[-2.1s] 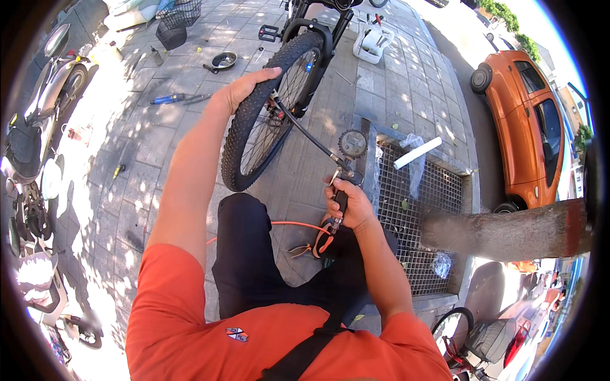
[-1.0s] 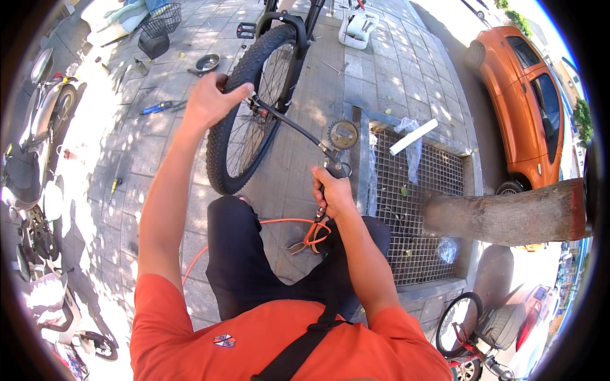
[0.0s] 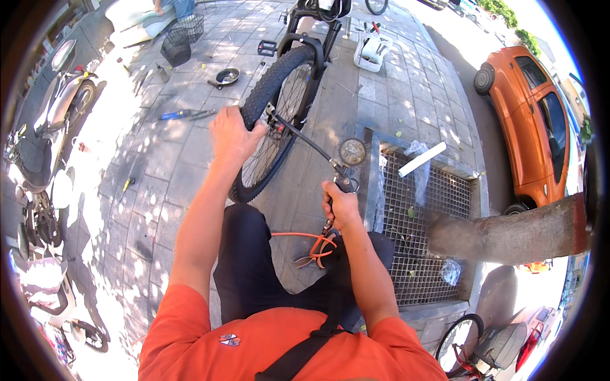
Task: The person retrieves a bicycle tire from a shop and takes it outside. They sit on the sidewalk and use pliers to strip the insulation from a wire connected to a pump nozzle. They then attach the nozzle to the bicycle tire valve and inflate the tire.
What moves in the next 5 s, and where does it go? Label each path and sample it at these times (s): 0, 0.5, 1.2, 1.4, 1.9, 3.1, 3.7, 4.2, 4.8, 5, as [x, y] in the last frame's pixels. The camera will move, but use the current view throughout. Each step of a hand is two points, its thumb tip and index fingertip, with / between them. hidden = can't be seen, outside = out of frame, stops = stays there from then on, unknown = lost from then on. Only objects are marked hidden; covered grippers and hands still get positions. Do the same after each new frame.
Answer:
tire inflator with pressure gauge and hose: [344, 181] [340, 179] [338, 179] [338, 180] [338, 178] [342, 179] [337, 178] [337, 179] [331, 177] [328, 177]
white mountain bike: [297, 67] [308, 52] [309, 49] [310, 49] [307, 51] [292, 79] [299, 75] [299, 74] [294, 72] [294, 72]
left hand: [257, 124]/[236, 115] [253, 127]/[233, 114] [248, 127]/[228, 114] [248, 127]/[230, 114] [251, 127]/[232, 116] [252, 129]/[229, 116] [251, 127]/[227, 117] [248, 125]/[224, 112] [268, 111]/[271, 116] [268, 110]/[270, 114]
right hand: [324, 185]/[325, 193] [321, 181]/[325, 196] [319, 182]/[323, 196] [319, 182]/[323, 196] [319, 183]/[322, 194] [325, 179]/[321, 187] [322, 179]/[317, 187] stops

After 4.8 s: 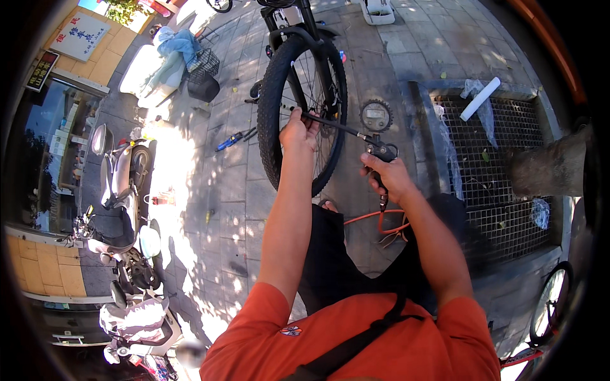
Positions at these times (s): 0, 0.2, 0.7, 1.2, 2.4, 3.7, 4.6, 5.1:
tire inflator with pressure gauge and hose: [379, 149] [377, 149] [353, 194] [266, 240] [287, 322] hidden hidden hidden
left hand: [296, 108]/[301, 111] [296, 107]/[299, 109] [312, 104]/[326, 102] [158, 190]/[168, 192] [254, 332]/[258, 328] [247, 256]/[246, 260] [255, 248]/[257, 248] [246, 222]/[249, 207]
right hand: [364, 156]/[366, 164] [361, 157]/[363, 164] [378, 209]/[385, 196] [430, 174]/[426, 167] [467, 169]/[469, 160] [341, 159]/[348, 164] [340, 158]/[343, 156] [260, 226]/[252, 213]

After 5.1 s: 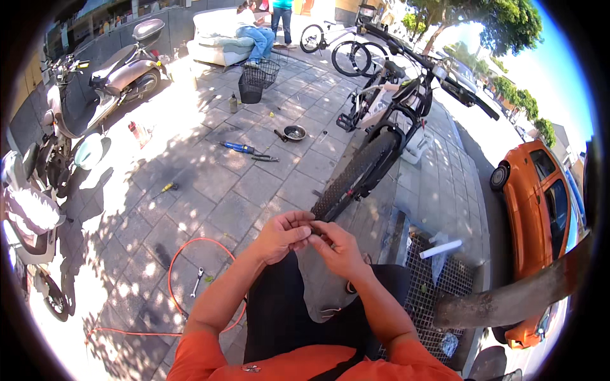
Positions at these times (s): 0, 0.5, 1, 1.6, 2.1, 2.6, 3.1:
white mountain bike: [391, 119] [377, 154] [375, 148] [389, 137] [389, 136] [392, 134] [394, 129]
left hand: [305, 227]/[310, 217] [351, 193]/[335, 175] [351, 186]/[342, 167] [354, 188]/[345, 170] stops
right hand: [319, 238]/[319, 224] [370, 197]/[363, 200] [358, 173]/[354, 176] [362, 173]/[357, 177] stops

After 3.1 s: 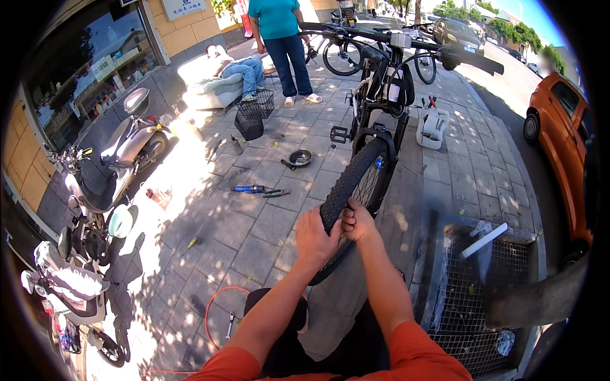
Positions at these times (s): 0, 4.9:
white mountain bike: [379, 129] [153, 311]
right hand: [350, 196]/[348, 204] [275, 297]/[274, 293]

